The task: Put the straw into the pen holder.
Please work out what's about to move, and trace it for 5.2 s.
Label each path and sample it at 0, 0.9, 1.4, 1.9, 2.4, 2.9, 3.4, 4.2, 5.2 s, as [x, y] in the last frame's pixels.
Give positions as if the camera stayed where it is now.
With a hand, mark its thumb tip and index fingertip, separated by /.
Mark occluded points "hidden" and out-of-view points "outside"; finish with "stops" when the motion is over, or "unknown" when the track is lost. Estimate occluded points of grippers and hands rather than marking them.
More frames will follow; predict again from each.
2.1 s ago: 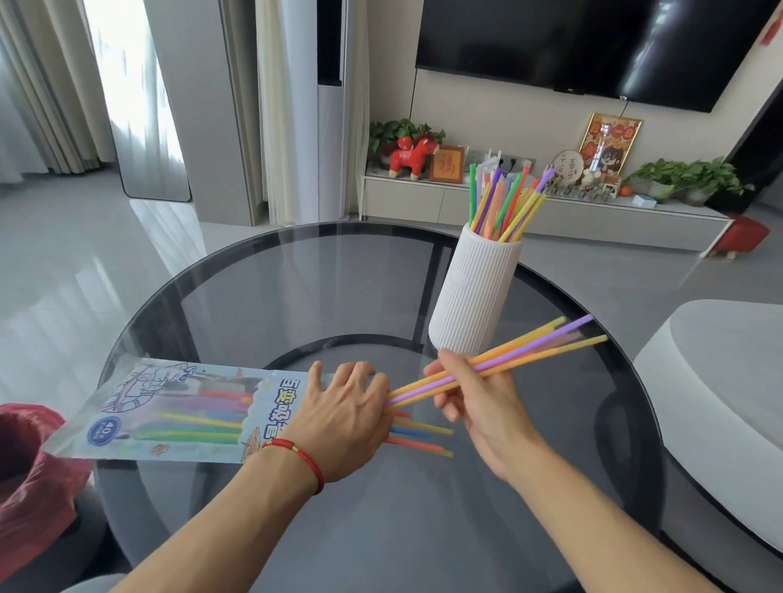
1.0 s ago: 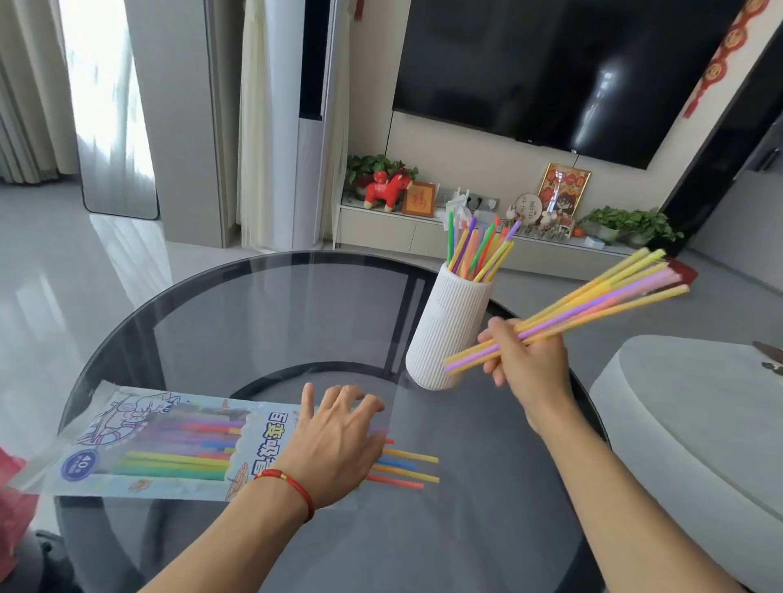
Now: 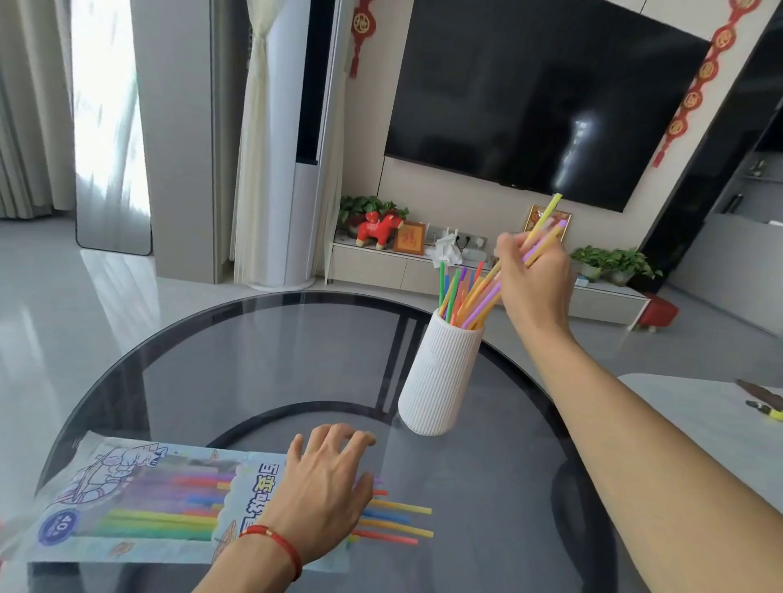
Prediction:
plastic straw package: [171, 504] [171, 504] [180, 500] [193, 489] [186, 492] [161, 491] [159, 504] [153, 506] [168, 503]
bunch of yellow, orange and purple straws: [508, 269] [463, 294] hidden hidden hidden hidden hidden hidden hidden
bunch of red, blue and yellow straws: [382, 518] [382, 518] [382, 518] [370, 503] [373, 495] [380, 506] [405, 461] [498, 384] [415, 398]
left hand: [371, 465]/[374, 436] [371, 467]/[374, 435] [328, 582]/[350, 444] [339, 550]/[361, 441] [335, 545]/[373, 457] [356, 497]/[337, 485] [351, 479]/[340, 472] [356, 496]/[344, 473] [366, 492]/[358, 486]
right hand: [504, 236]/[505, 257] [449, 292]/[454, 253] [398, 479]/[395, 464] [349, 518]/[357, 465] [374, 496]/[390, 499] [414, 510]/[398, 519] [364, 458]/[359, 465] [468, 381]/[468, 409] [375, 411]/[386, 436]

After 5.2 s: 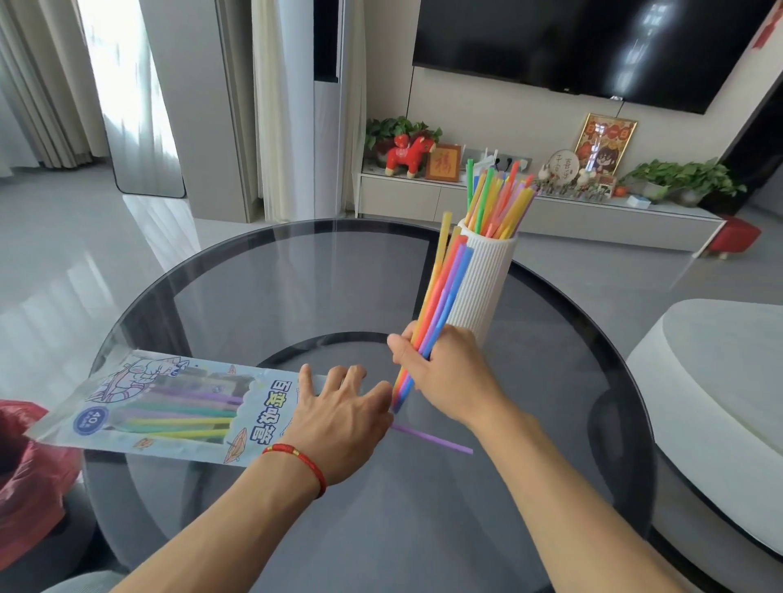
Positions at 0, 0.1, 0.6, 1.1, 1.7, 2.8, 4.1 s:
plastic straw package: [196, 412] [197, 411] [200, 411] [197, 410] [197, 410] [212, 406] [262, 263]
bunch of red, blue and yellow straws: [433, 312] [445, 308] [536, 306] [669, 167] [541, 137] [491, 209] [491, 209]
bunch of teal, yellow and purple straws: [190, 423] [190, 423] [190, 423] [190, 423] [190, 423] [190, 423] [297, 331]
left hand: [387, 409]/[380, 403] [387, 410]/[373, 406] [387, 393]/[384, 389] [383, 389]/[391, 369] [385, 392]/[392, 368] [350, 481]/[358, 365] [328, 373]/[429, 334]
right hand: [393, 329]/[406, 355] [405, 324]/[418, 354] [467, 324]/[459, 345] [562, 179]/[546, 195] [483, 169]/[499, 199] [446, 309]/[445, 295] [392, 375]/[379, 382]

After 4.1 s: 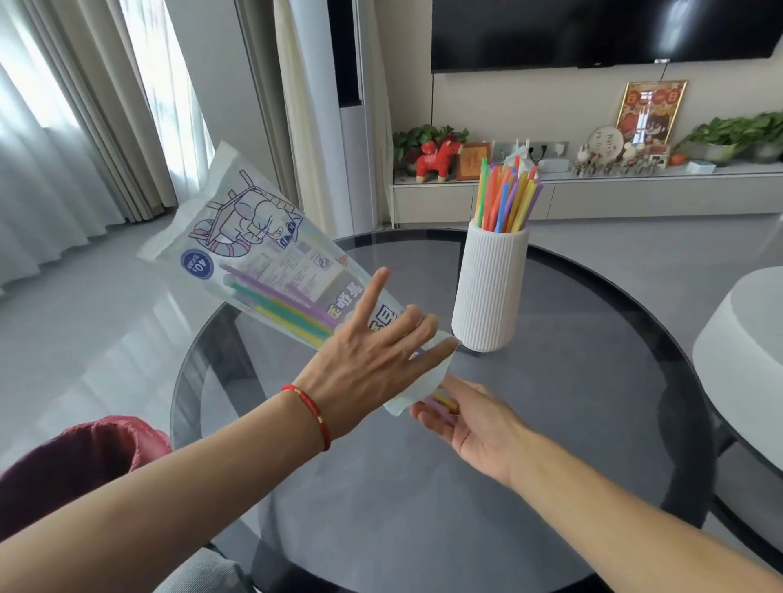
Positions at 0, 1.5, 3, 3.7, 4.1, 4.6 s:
plastic straw package: [297, 281] [316, 245] [273, 387] [281, 393] stops
bunch of teal, yellow and purple straws: [328, 336] [351, 321] [458, 377] [573, 297] [524, 312] [535, 327]
left hand: [363, 373]/[450, 330] [395, 337]/[480, 330] [414, 427]/[419, 321] [493, 402]/[490, 348] [406, 386]/[410, 335] [413, 389]/[416, 354]
right hand: [423, 372]/[412, 379] [438, 381]/[423, 388] [536, 359]/[534, 357] [519, 314]/[507, 340] [492, 328]/[509, 356] [488, 354]/[495, 363]

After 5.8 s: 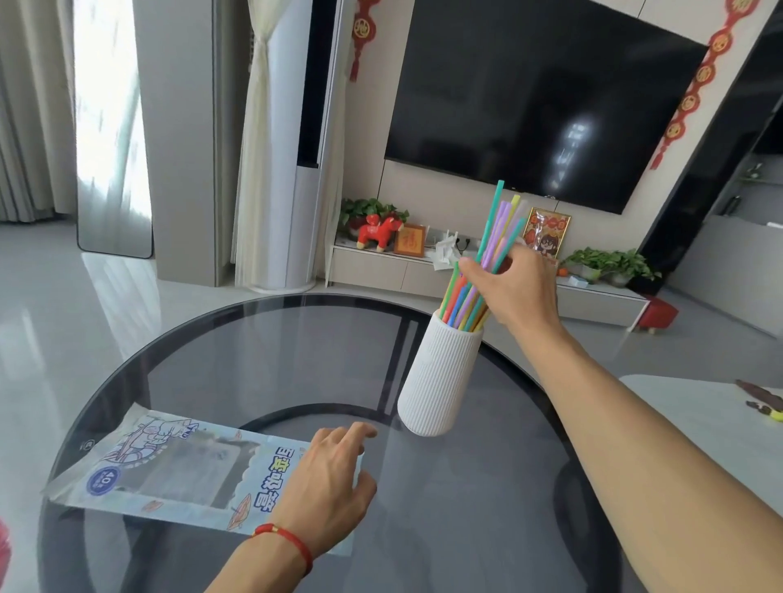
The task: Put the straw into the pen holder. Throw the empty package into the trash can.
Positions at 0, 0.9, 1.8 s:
plastic straw package: [204, 474] [204, 474] [141, 480]
bunch of teal, yellow and purple straws: [487, 263] [466, 298] [466, 311]
left hand: [372, 460]/[378, 423] [342, 468]/[353, 430] [115, 555]/[76, 500]
right hand: [463, 254]/[479, 268] [463, 284]/[464, 252] [184, 498]/[175, 533]

